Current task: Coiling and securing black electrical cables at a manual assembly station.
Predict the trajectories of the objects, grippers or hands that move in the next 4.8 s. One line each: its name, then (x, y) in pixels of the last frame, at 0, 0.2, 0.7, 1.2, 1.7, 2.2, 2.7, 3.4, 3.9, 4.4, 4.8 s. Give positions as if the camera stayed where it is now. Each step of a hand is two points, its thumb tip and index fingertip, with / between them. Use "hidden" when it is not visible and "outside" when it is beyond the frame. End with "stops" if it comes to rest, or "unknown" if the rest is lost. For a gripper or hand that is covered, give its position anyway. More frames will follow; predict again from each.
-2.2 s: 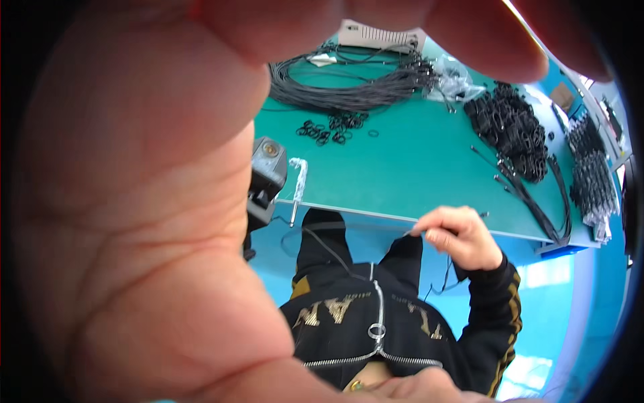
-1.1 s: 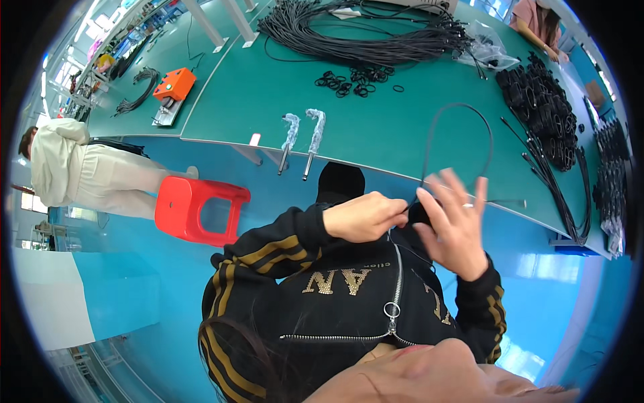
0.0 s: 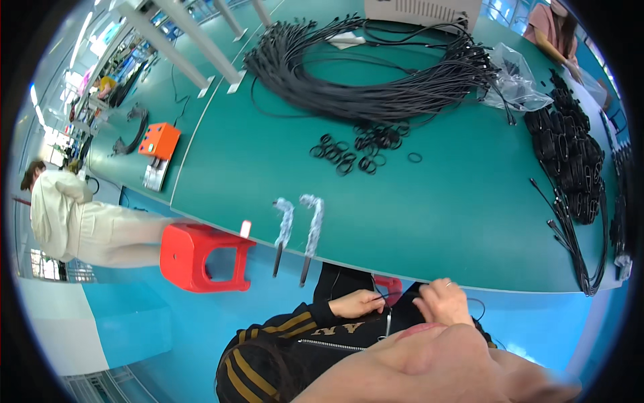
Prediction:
black cable: (397, 294) (399, 292) (408, 292) (415, 292) (401, 299) (407, 303) (409, 302) (415, 318) (412, 301) (412, 300) (435, 290)
left hand: (382, 304)/(379, 309) (390, 296)/(392, 296) (389, 293)/(389, 291) (393, 302)/(386, 300) (383, 310)/(375, 309) (384, 312)/(376, 312) (383, 314)/(377, 312) (411, 326)/(415, 342) (413, 314)/(427, 325) (419, 320)/(434, 332) (436, 302)/(452, 313)
right hand: (422, 302)/(423, 288) (421, 300)/(419, 287) (425, 303)/(416, 291) (532, 258)/(542, 231) (492, 304)/(511, 272) (497, 309)/(524, 269) (488, 341)/(527, 291) (418, 311)/(421, 305) (410, 307)/(410, 300) (413, 302)/(412, 293) (429, 289)/(428, 281)

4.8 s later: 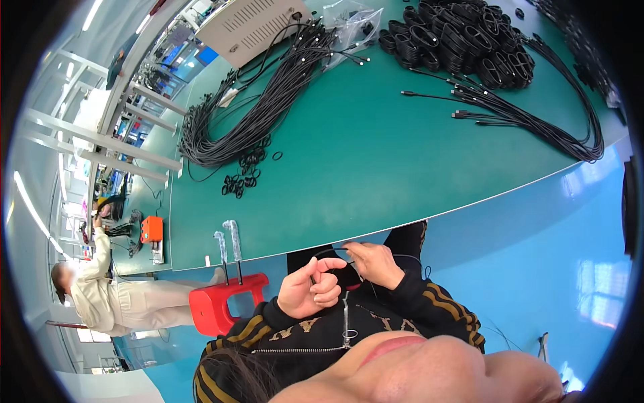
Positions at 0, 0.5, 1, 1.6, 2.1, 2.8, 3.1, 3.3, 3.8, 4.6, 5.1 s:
black cable: (335, 250) (328, 254) (306, 273) (277, 267) (270, 269) (275, 269) (268, 260) (273, 268) (279, 276) (280, 275) (253, 251)
left hand: (313, 258)/(345, 265) (298, 238)/(326, 239) (293, 233)/(311, 222) (261, 254)/(300, 258) (247, 239)/(267, 222) (258, 269)/(291, 256) (253, 245)/(275, 224) (256, 245)/(279, 224) (261, 278)/(300, 265) (274, 277)/(302, 260) (248, 246)/(264, 225)
right hand: (349, 252)/(346, 246) (345, 268)/(345, 260) (331, 293)/(329, 288) (276, 250)/(274, 246) (312, 301)/(306, 298) (302, 260)/(306, 259) (314, 300)/(313, 297) (297, 294)/(296, 289) (290, 251)/(290, 248) (286, 254)/(281, 248) (310, 297)/(307, 291)

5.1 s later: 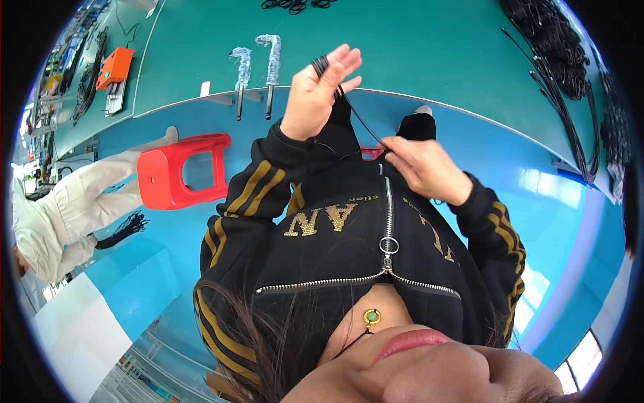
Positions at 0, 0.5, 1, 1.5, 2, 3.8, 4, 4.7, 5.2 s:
black cable: (327, 73) (338, 91) (359, 94) (369, 107) (374, 106) (313, 46) (332, 47) (340, 67) (370, 85)
black rubber band: hidden hidden hidden hidden hidden (360, 16) (364, 58) (377, 88) (365, 91)
left hand: (334, 62)/(349, 49) (347, 83)/(373, 79) (367, 90)/(383, 79) (378, 110)/(393, 117) (386, 122)/(389, 123) (324, 56)/(336, 59) (337, 56)/(350, 62) (346, 76)/(358, 88) (373, 104)/(379, 113)
right hand: (390, 153)/(385, 146) (383, 106)/(375, 105) (398, 112)/(392, 101) (389, 86)/(354, 93) (361, 116)/(347, 100) (363, 11)/(367, 13) (371, 51)/(372, 59) (389, 109)/(372, 92) (385, 99)/(369, 77)

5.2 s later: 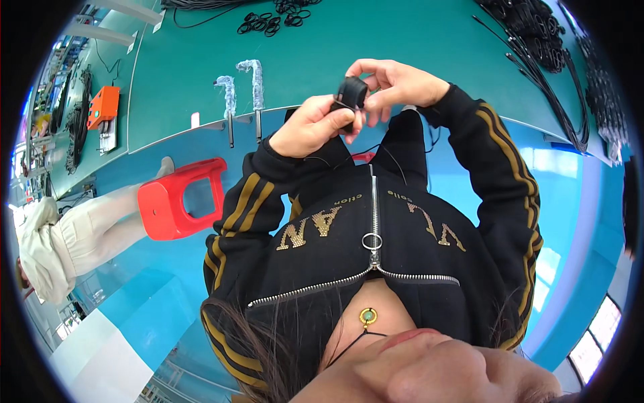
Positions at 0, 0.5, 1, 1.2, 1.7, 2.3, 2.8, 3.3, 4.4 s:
black cable: (350, 98) (362, 105) (367, 107) (371, 100) (358, 99) (373, 97) (376, 90) (381, 85) outside
black rubber band: (346, 105) (359, 111) (365, 107) (369, 99) (354, 99) (372, 95) (374, 88) (380, 83) hidden
left hand: (355, 116)/(362, 123) (366, 122)/(371, 130) (354, 114)/(359, 106) (362, 121)/(363, 108) (361, 112)/(352, 98) (374, 126)/(365, 115) (378, 114)/(371, 110) (369, 101)/(375, 101) (363, 83)/(364, 77)
right hand: (366, 109)/(349, 89) (366, 98)/(355, 91) (377, 94)/(365, 89) (375, 89)/(366, 85) (372, 96)/(360, 90) (380, 93)/(365, 84) (378, 90)/(371, 86) (381, 86)/(375, 86) outside

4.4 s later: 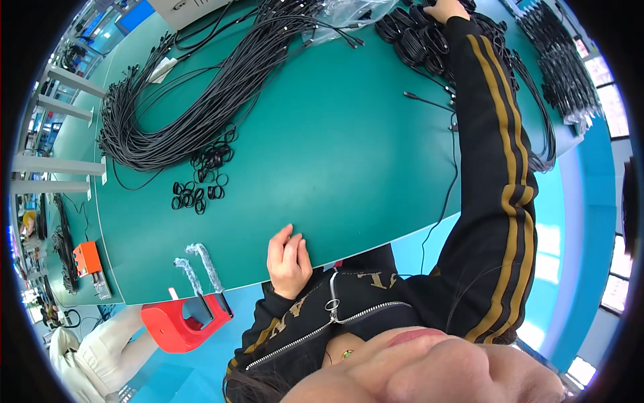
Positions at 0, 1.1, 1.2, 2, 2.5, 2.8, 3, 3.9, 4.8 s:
black cable: hidden hidden hidden (178, 321) (253, 292) (298, 353) (297, 325) (297, 300) (293, 302)
left hand: (299, 241)/(297, 237) (315, 241)/(310, 236) (315, 241)/(310, 236) (236, 266)/(182, 262) (54, 221)/(56, 205) (226, 311)/(210, 299) (252, 292)/(236, 282) (251, 263)/(243, 256) (272, 267)/(261, 262)
right hand: (428, 8)/(441, 3) (263, 22)/(264, 15) (262, 22)/(263, 15) (233, 332)/(203, 361) (471, 260)/(466, 251) (419, 17)/(420, 14) (416, 14)/(416, 10) (430, 16)/(433, 15) (437, 13)/(441, 14)

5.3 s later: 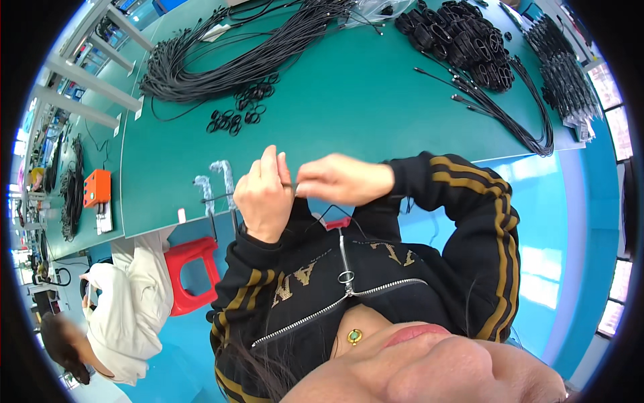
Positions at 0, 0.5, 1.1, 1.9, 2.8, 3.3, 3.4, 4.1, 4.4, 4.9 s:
black cable: (292, 185) (352, 189) (308, 225) (320, 215) (305, 223) (331, 224) (327, 214) (325, 226) (281, 201) (309, 213)
left hand: (280, 158)/(270, 152) (319, 230)/(323, 235) (318, 234)/(339, 260) (314, 230)/(358, 220) (293, 188)/(313, 172) (309, 205)/(335, 186) (320, 220)/(355, 210) (316, 212)/(350, 203) (266, 182)/(299, 162) (312, 204)/(337, 200)
right hand: (306, 195)/(306, 191) (383, 183)/(382, 173) (317, 207)/(313, 205) (323, 190)/(322, 186) (343, 250)/(342, 241) (351, 209)/(351, 200) (336, 174)/(335, 171) (336, 191)/(335, 190) (338, 237)/(337, 233) (324, 189)/(322, 190)

